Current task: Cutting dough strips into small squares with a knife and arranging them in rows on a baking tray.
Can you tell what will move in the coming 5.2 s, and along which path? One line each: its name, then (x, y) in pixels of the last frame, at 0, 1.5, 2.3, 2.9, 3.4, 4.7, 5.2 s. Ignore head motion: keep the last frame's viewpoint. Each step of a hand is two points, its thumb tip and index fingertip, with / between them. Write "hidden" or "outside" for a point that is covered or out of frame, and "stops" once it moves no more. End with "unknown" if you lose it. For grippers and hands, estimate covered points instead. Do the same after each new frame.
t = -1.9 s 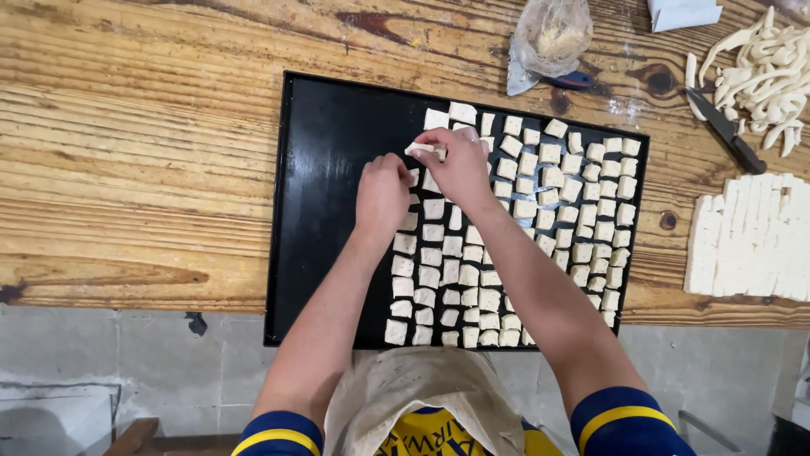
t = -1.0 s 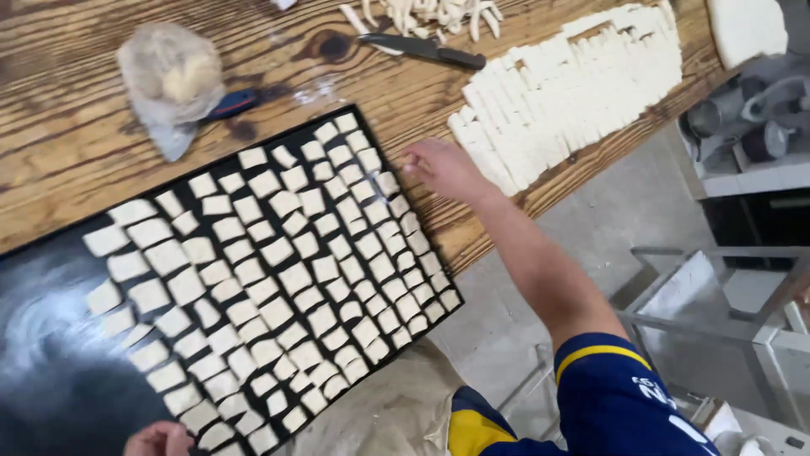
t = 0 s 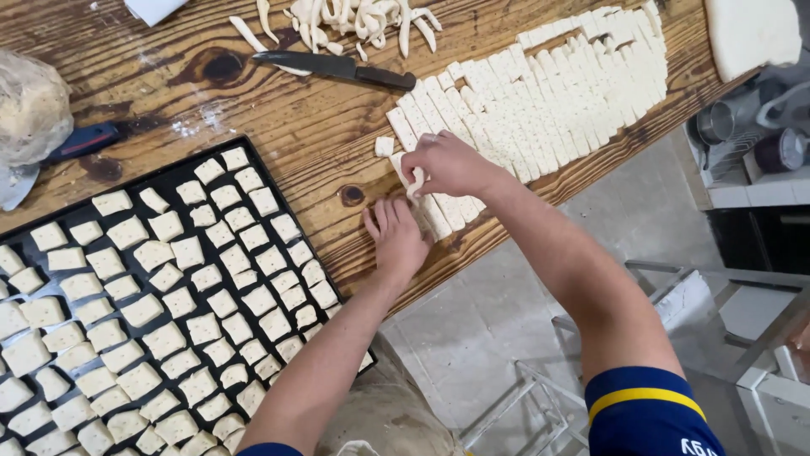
scored dough strip: (421, 206) outside outside outside outside outside outside
left hand: (429, 237)/(406, 205) outside outside outside outside outside outside
right hand: (416, 200)/(415, 182) outside outside outside outside outside outside

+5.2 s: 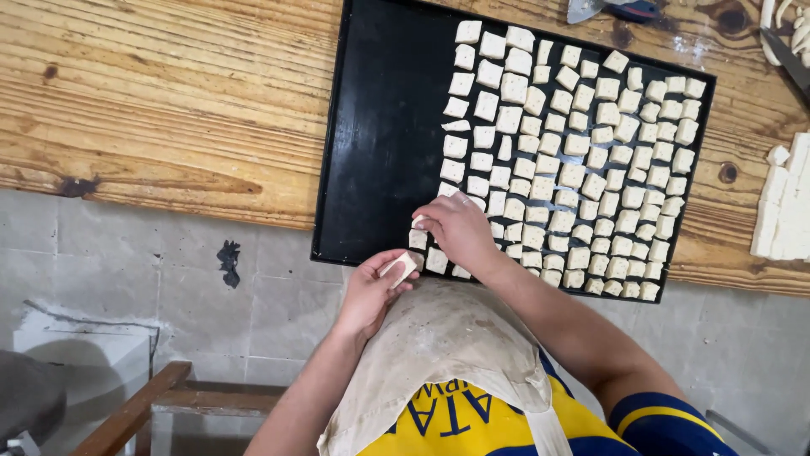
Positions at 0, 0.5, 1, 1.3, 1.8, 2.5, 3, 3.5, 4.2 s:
scored dough strip: (400, 267) (397, 245) hidden hidden hidden hidden hidden hidden hidden
scored dough strip: (768, 212) (768, 212) (768, 212) (768, 212) (768, 212) (775, 224) outside (654, 197) (410, 211)
left hand: (406, 267)/(405, 252) (407, 247)/(401, 233) (409, 215)/(407, 200) (389, 221)/(394, 212) (439, 213)/(445, 221) (781, 245)/(760, 206) (807, 260)/(803, 220) (678, 201)/(660, 175) (422, 195)/(406, 182)
right hand: (414, 225)/(416, 218) (422, 208)/(421, 198) (429, 179)/(427, 173) (440, 160)/(438, 152) (760, 189)/(770, 177) (770, 212)/(780, 197) outside (702, 189)/(684, 176) (440, 139)/(440, 125)

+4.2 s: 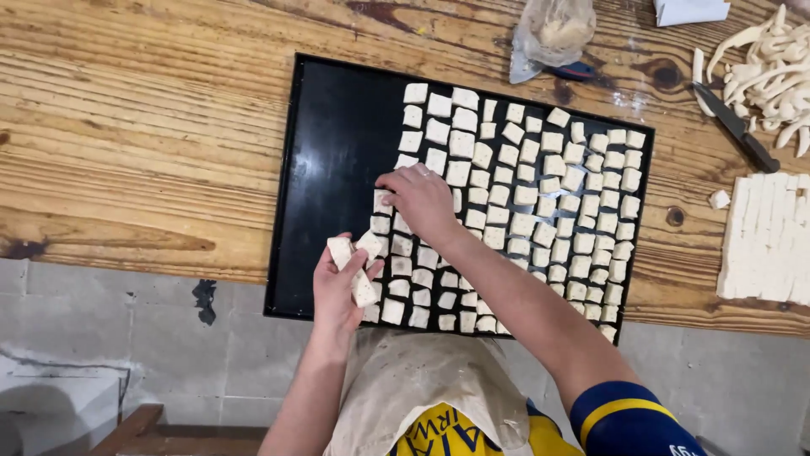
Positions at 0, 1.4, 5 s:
black baking tray: (462, 209) (462, 209) (413, 239)
scored dough strip: (354, 266) (365, 198) hidden
left hand: (364, 251)/(350, 237) (370, 201)/(366, 186) (245, 337)/(258, 340)
right hand: (381, 196)/(381, 182) (383, 132)/(383, 121) (515, 359)/(492, 349)

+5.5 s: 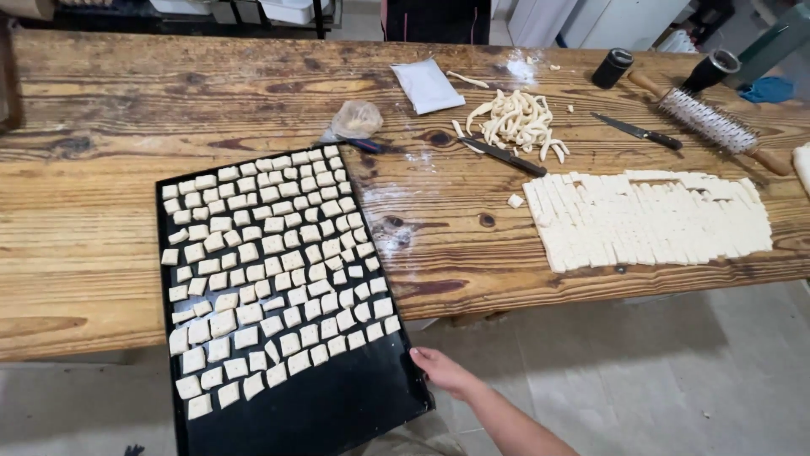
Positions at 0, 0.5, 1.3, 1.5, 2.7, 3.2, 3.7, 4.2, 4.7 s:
black baking tray: (281, 298) (355, 275) (318, 262) (325, 250) (355, 231) stops
scored dough strip: (543, 228) (543, 228) (543, 228) (543, 228) (543, 228) (548, 223) (561, 230) (534, 281) (454, 332)
right hand: (412, 350)/(401, 358) (486, 366)/(477, 357) (471, 327)/(482, 331) (485, 276)/(501, 284) (554, 196)/(547, 177) (539, 203)/(538, 181) (566, 180)/(562, 168) (535, 257)/(528, 248) (478, 293)/(472, 281)

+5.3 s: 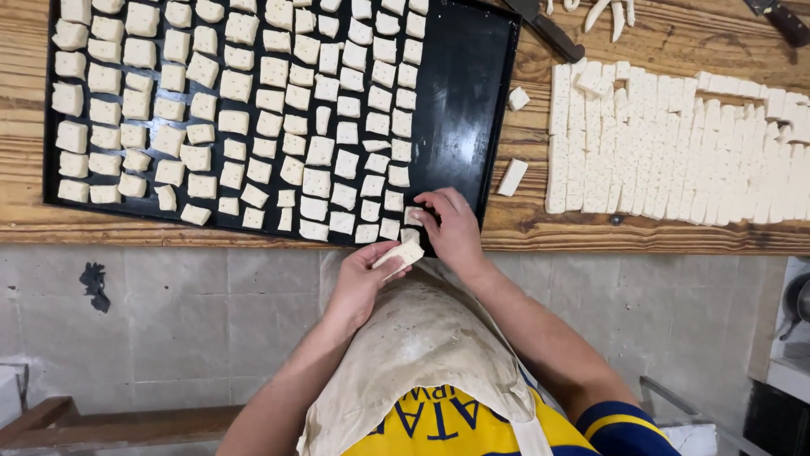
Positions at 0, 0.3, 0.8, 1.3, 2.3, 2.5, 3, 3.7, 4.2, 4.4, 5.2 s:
scored dough strip: (400, 258) (394, 256) (404, 235) hidden hidden hidden hidden hidden hidden hidden hidden
short dough strip piece: (513, 177) (513, 177) (513, 177) (513, 177) (495, 193) (469, 185) hidden hidden hidden hidden hidden
scored dough strip: (559, 114) (559, 114) (559, 114) (559, 114) (559, 114) (559, 114) (559, 114) (559, 114) (571, 98) (596, 85) (429, 127)
left hand: (403, 261)/(398, 243) (404, 255)/(398, 241) (411, 232)/(401, 219) (416, 206)/(410, 191) (498, 186)/(487, 176) (479, 190)/(458, 164) (420, 176)/(412, 168) (423, 173)/(428, 166) (581, 126)/(548, 103) (580, 122)/(572, 109) (430, 136)/(422, 116)
right hand: (414, 216)/(413, 205) (419, 206)/(413, 194) (430, 184)/(426, 175) (427, 156)/(425, 146) (521, 165)/(509, 151) (483, 178)/(478, 166) (432, 117)/(431, 101) (544, 65)/(551, 63) (563, 94)/(574, 82) (599, 84)/(602, 66) (438, 69)/(438, 48)

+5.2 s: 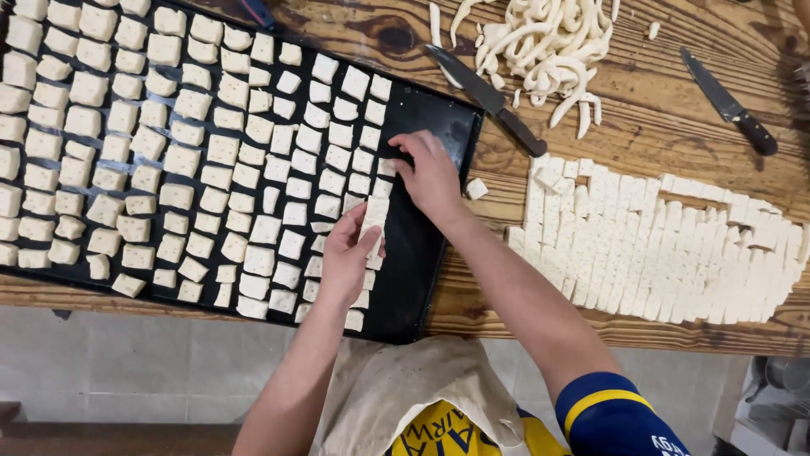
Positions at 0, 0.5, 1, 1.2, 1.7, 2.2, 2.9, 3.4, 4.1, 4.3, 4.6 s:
scored dough strip: (375, 222) (364, 182) (367, 179) (367, 170) hidden hidden hidden hidden hidden hidden hidden
scored dough strip: (532, 241) (532, 241) (532, 241) (532, 241) (532, 241) (532, 241) (513, 264) (499, 281) (338, 347) (354, 342) (346, 346)
left hand: (377, 228)/(371, 205) (380, 194)/(377, 179) (381, 191)/(370, 175) (384, 181)/(371, 171) (377, 165)/(376, 148) (370, 198)/(376, 189) (517, 282)/(496, 239) (505, 309)/(503, 276) (342, 354)/(342, 333) (359, 354)/(358, 335) (351, 353)/(354, 329)
right hand: (391, 162)/(391, 144) (386, 165)/(383, 148) (393, 143)/(390, 135) (398, 112)/(397, 105) (404, 95)/(415, 90) (417, 90)/(438, 104) (513, 258)/(518, 227) (524, 275)/(517, 259) (374, 323)/(377, 309) (371, 325)/(368, 313) (376, 306)/(375, 297)

